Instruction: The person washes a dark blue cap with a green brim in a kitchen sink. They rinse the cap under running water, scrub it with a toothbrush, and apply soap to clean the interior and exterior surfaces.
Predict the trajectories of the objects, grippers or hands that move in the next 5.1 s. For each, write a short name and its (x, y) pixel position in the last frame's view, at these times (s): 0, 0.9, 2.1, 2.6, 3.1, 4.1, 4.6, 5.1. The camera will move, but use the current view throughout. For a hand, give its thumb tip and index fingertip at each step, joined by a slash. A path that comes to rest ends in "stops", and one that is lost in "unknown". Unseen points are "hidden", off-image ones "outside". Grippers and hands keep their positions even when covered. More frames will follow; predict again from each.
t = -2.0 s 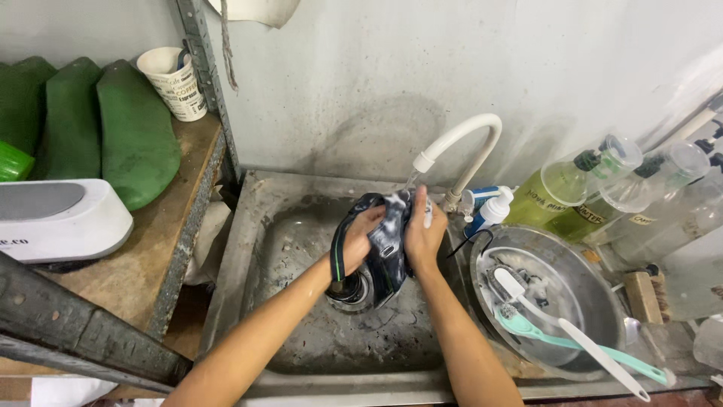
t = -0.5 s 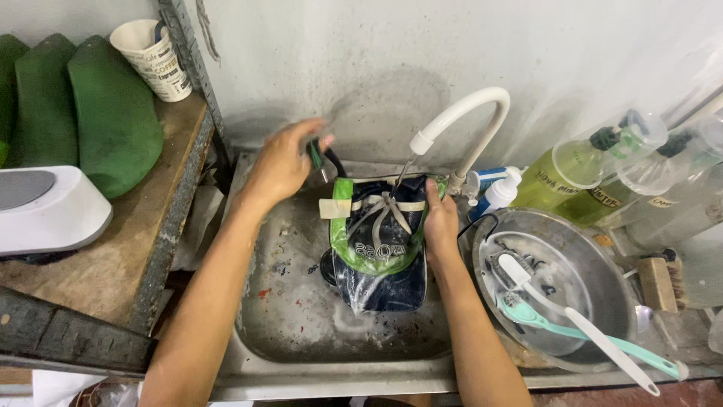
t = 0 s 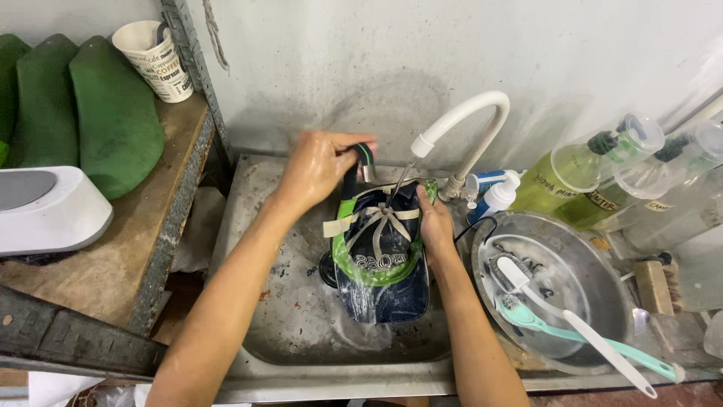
navy cap with green sweatband: (380, 249) (383, 248) (371, 251) (370, 237) (374, 194) (361, 214) (385, 244) (395, 206)
left hand: (357, 160)/(377, 144) (407, 161)/(418, 145) (398, 179)/(399, 182) (397, 171)/(394, 184) (378, 157)/(374, 189) (380, 220)/(367, 178) (397, 206)/(408, 224) (388, 148)/(393, 160)
right hand: (416, 186)/(406, 198) (423, 177)/(416, 185) (393, 191)/(386, 207) (399, 190)/(399, 222) (402, 197)/(406, 189) (396, 189)/(384, 200) (413, 191)/(409, 213) (418, 189)/(402, 202)

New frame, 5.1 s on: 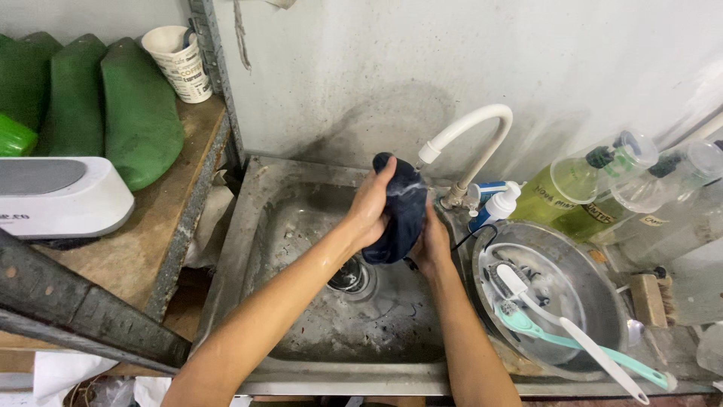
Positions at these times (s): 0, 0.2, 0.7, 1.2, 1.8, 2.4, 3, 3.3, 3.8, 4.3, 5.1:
navy cap with green sweatband: (401, 210) (417, 217) (420, 189) (384, 150) (379, 167) (380, 188) (378, 174) (398, 195) (399, 206) (408, 209) (390, 212)
left hand: (398, 154)/(402, 166) (404, 165)/(413, 170) (407, 153)/(406, 149) (392, 122)/(386, 122) (393, 150)/(381, 137) (340, 163)/(349, 169) (351, 160)/(365, 164) (371, 170)/(387, 174) (384, 169)/(395, 177) (414, 185)/(409, 187) (374, 215)/(381, 199)
right hand: (423, 195)/(407, 208) (424, 204)/(410, 216) (411, 215)/(406, 226) (410, 200)/(421, 176) (410, 193)/(423, 186) (426, 201)/(421, 186) (429, 213)/(458, 168) (459, 195)/(454, 185) (453, 198)/(445, 205) (458, 200)/(444, 208) (453, 193)/(441, 210)

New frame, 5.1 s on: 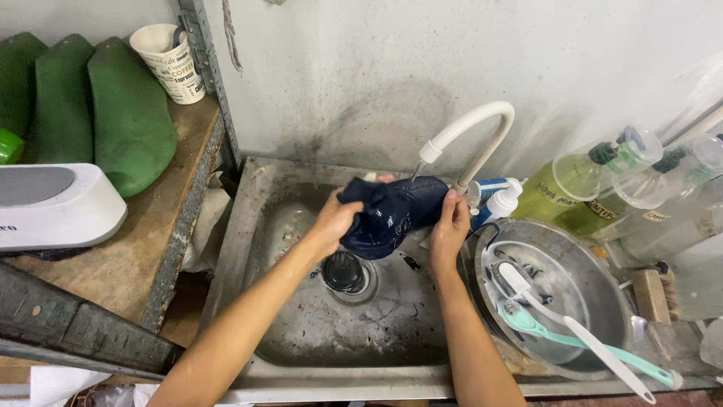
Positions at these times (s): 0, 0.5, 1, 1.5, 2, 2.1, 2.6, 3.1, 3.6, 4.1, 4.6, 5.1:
navy cap with green sweatband: (390, 213) (387, 217) (384, 249) (393, 254) (406, 244) (408, 237) (407, 222) (390, 193) (382, 210) (366, 196) (372, 200) (378, 211)
left hand: (374, 216)/(380, 199) (387, 265)/(423, 264) (379, 210)/(363, 170) (395, 227)/(390, 210) (415, 193)/(402, 192) (401, 181)/(391, 183) (387, 195)/(382, 191) (348, 156)/(352, 162) (361, 189)/(349, 204) (337, 185)/(345, 192) (349, 188)/(355, 192) (367, 189)/(361, 204)
right hand: (454, 191)/(442, 208) (436, 192)/(429, 191) (420, 193)/(411, 179) (439, 191)/(430, 206) (449, 184)/(448, 188) (437, 186)/(446, 185) (462, 185)/(449, 206) (394, 204)/(410, 213) (412, 197)/(410, 209) (369, 206)/(392, 200) (394, 204)/(398, 214) (407, 189)/(416, 180)

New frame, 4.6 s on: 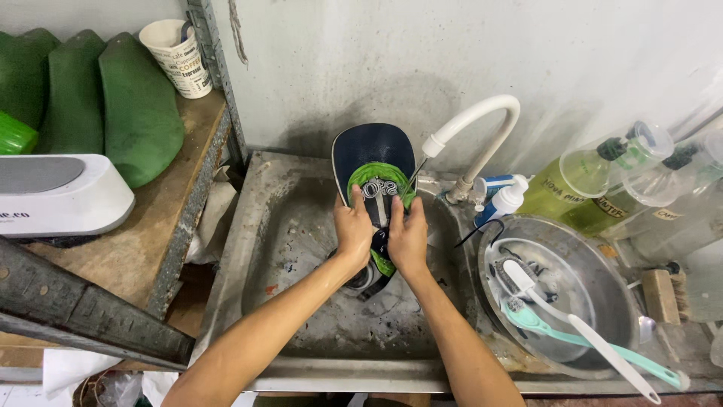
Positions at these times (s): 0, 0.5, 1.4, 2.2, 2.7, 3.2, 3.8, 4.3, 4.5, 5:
navy cap with green sweatband: (376, 194) (381, 205) (366, 238) (378, 248) (348, 225) (377, 265) (369, 249) (367, 261) (376, 268) (382, 276)
white long-handled brush: (574, 320) (574, 320) (574, 320) (574, 320) (574, 320) (581, 329) (527, 265) (414, 250) (423, 242) (466, 234)
left hand: (353, 182)/(359, 186) (371, 183)/(365, 198) (381, 192)/(383, 193) (364, 174)/(361, 162) (370, 184)/(360, 189) (410, 221)/(402, 206) (380, 196)/(374, 182) (391, 218)/(386, 186) (394, 231)/(390, 196) (413, 248)/(407, 211)
right hand: (398, 198)/(402, 209) (411, 183)/(420, 174) (385, 208)/(432, 162) (406, 201)/(406, 220) (363, 219)/(369, 216) (511, 289)/(511, 269) (485, 239)/(478, 211) (397, 232)/(386, 198) (413, 224)/(403, 185) (449, 227)/(445, 179)

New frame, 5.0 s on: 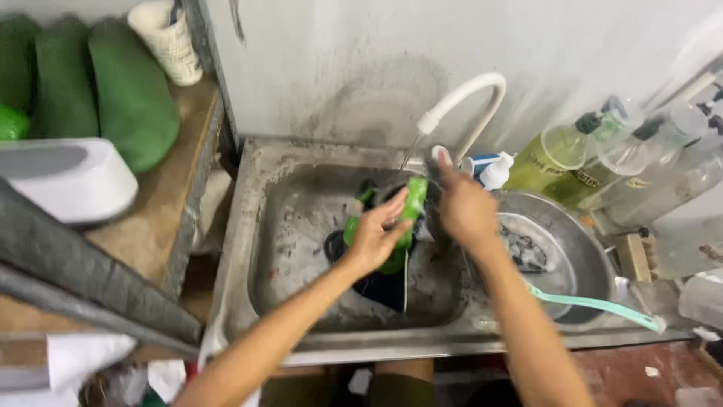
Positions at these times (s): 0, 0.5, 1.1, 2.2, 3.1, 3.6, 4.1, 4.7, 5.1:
navy cap with green sweatband: (384, 251) (377, 253) (370, 228) (382, 236) (382, 235) (379, 231) (389, 226) (391, 231) (384, 223)
white long-handled brush: (463, 203) (580, 291) (593, 282) stops
mint green long-handled brush: (582, 301) (582, 301) (592, 251) (428, 217) (439, 203) (436, 234) (439, 253) (461, 210) (433, 197)
left hand: (412, 223)/(405, 188) (381, 193)/(388, 185) (380, 176)/(375, 167) (391, 184)/(390, 175) (390, 198)/(388, 175) (367, 185)/(382, 168) (365, 178)/(380, 164) (409, 176)/(411, 163) (391, 177)/(400, 167)
right hand: (445, 201)/(439, 155) (530, 283)/(536, 267) (556, 235)/(557, 222) (408, 184)/(414, 163) (419, 178)/(432, 149) (406, 217)/(396, 195) (403, 240)/(389, 232) (423, 190)/(422, 185) (412, 177)/(410, 156)

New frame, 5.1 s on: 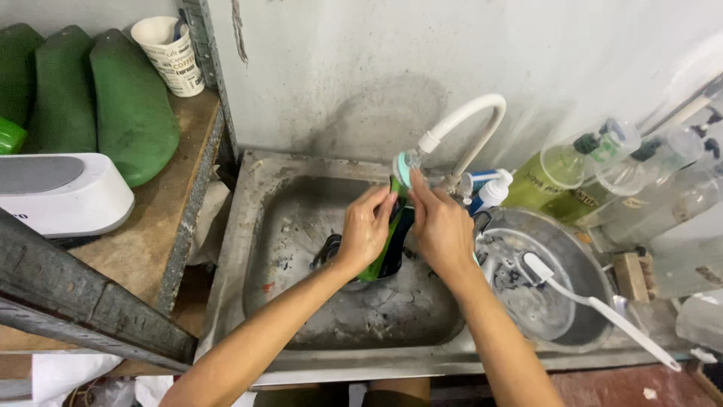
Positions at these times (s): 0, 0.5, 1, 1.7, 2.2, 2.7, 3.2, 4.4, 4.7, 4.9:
navy cap with green sweatband: (384, 240) (387, 248) (378, 254) (377, 240) (372, 254) (382, 257) (403, 257) (369, 267) (379, 265) (376, 269)
mint green long-handled brush: (435, 217) (456, 220) (476, 202) (484, 167) (489, 171) (471, 183) (474, 183) (487, 181) (491, 176) (503, 179)
left hand: (392, 194)/(401, 184) (393, 192)/(398, 189) (393, 194)/(403, 186) (407, 182)/(414, 186) (411, 188)/(424, 191) (415, 185)/(421, 178) (424, 195)/(425, 191) (422, 204)/(428, 205) (415, 194)/(419, 211) (419, 198)/(420, 219)
right hand: (413, 194)/(412, 173) (426, 198)/(423, 173) (461, 186)/(477, 177) (431, 186)/(425, 165) (419, 212)/(419, 185) (418, 214)/(429, 188) (435, 200)/(434, 192) (414, 230)/(420, 202) (418, 222)/(427, 200) (427, 222)/(435, 196)

